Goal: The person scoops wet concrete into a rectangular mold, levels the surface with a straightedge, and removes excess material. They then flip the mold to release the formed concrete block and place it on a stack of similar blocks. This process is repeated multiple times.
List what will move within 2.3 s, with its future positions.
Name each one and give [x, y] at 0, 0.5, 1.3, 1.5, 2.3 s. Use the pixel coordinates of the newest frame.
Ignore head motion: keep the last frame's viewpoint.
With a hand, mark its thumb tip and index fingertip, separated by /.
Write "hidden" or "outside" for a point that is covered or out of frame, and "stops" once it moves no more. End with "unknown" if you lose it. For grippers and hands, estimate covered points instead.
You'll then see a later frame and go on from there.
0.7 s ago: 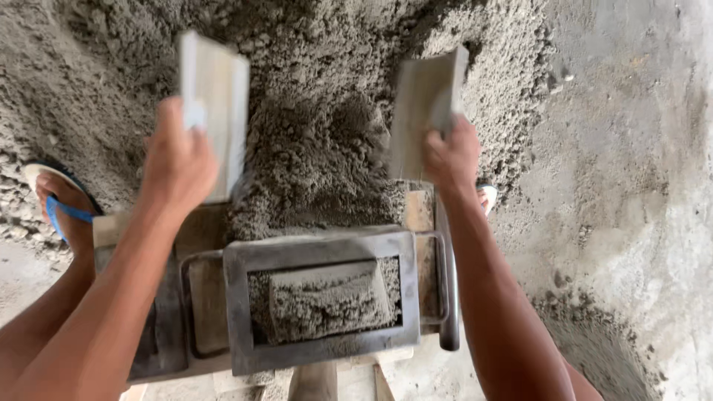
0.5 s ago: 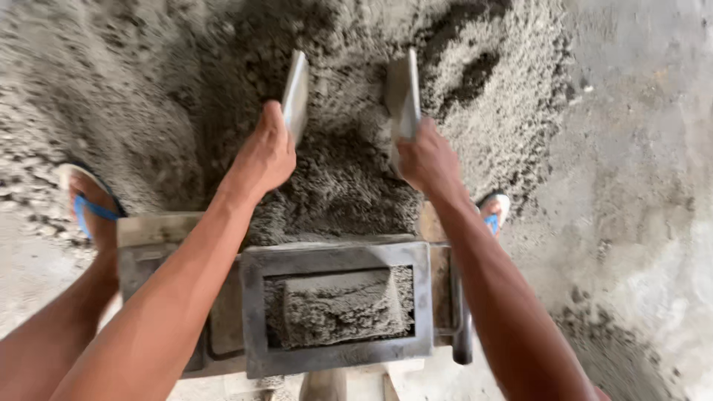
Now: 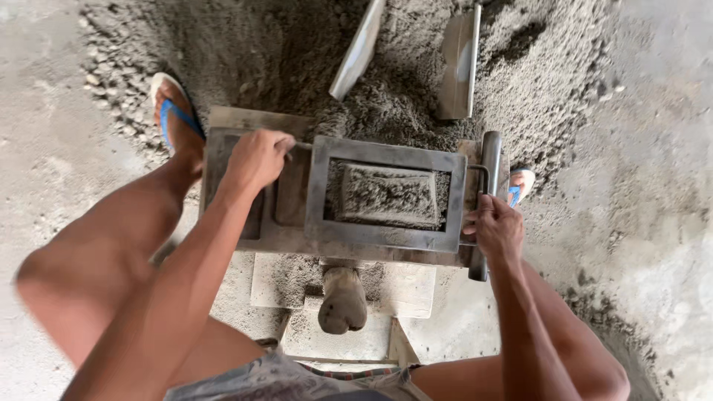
wooden tamper with handle: hidden [113, 315] outside outside [442, 183]
left hand: [287, 151]/[292, 149] [91, 213]/[91, 201] [49, 250]/[29, 211] [70, 162]/[66, 111] [468, 223]/[449, 185]
right hand: [486, 204]/[479, 207] [111, 140]/[129, 150] outside [303, 108]/[300, 110] [480, 197]/[496, 196]

